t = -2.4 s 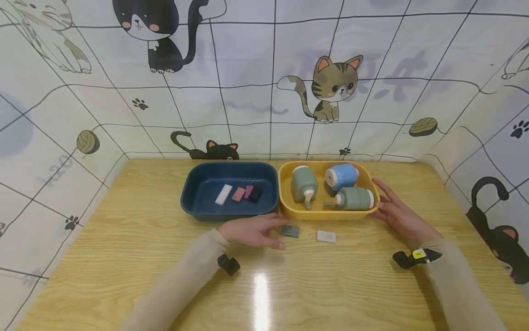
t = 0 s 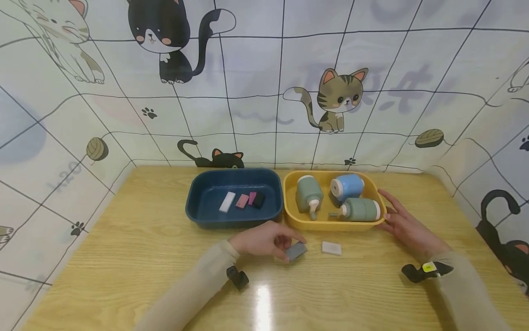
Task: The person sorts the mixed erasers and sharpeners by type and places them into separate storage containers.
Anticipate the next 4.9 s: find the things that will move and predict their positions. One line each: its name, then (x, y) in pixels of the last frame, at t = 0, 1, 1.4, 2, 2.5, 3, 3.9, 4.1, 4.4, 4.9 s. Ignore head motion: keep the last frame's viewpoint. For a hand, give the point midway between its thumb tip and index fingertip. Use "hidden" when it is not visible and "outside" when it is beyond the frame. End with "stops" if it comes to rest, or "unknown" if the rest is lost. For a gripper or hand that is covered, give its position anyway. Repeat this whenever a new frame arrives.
gray eraser: (296, 251) (289, 229) (277, 213) (264, 193) (253, 179) (245, 170) (233, 175) (234, 180) (234, 183) (235, 185)
left hand: (301, 253) (294, 232) (282, 217) (268, 196) (257, 180) (249, 172) (237, 176) (237, 181) (237, 184) (238, 187)

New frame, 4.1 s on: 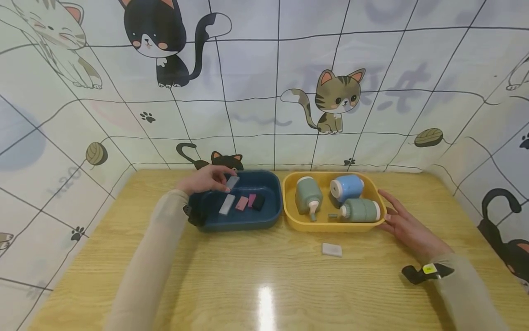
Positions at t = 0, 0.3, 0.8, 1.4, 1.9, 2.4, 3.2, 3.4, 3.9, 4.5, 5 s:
gray eraser: (232, 182) (232, 185) (234, 188) (235, 200) stops
left hand: (236, 184) (237, 186) (237, 189) (238, 197) (238, 192) (246, 193) (267, 204) (272, 207) (285, 215) (296, 224) (311, 240)

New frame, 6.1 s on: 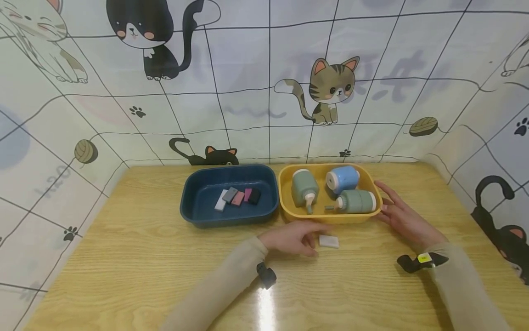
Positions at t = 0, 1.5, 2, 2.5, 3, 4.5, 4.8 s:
white eraser: (329, 241) (326, 249) (312, 247) (290, 234) (278, 224) (251, 190) (246, 186)
left hand: (329, 244) (331, 253) (317, 251) (297, 236) (284, 226) (255, 191) (252, 187)

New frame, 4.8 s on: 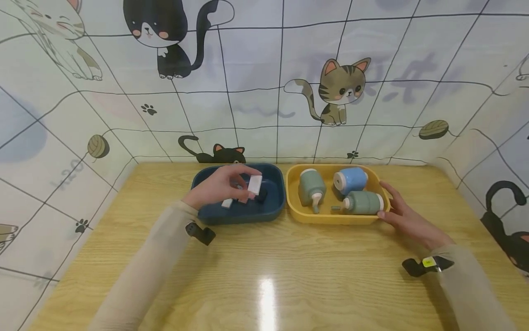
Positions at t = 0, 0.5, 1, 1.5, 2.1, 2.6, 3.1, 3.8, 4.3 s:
white eraser: (255, 185) (245, 179) (233, 173) (225, 172) (224, 178) (225, 177) (232, 188) stops
left hand: (260, 186) (250, 179) (239, 174) (231, 173) (228, 179) (228, 178) (235, 186) stops

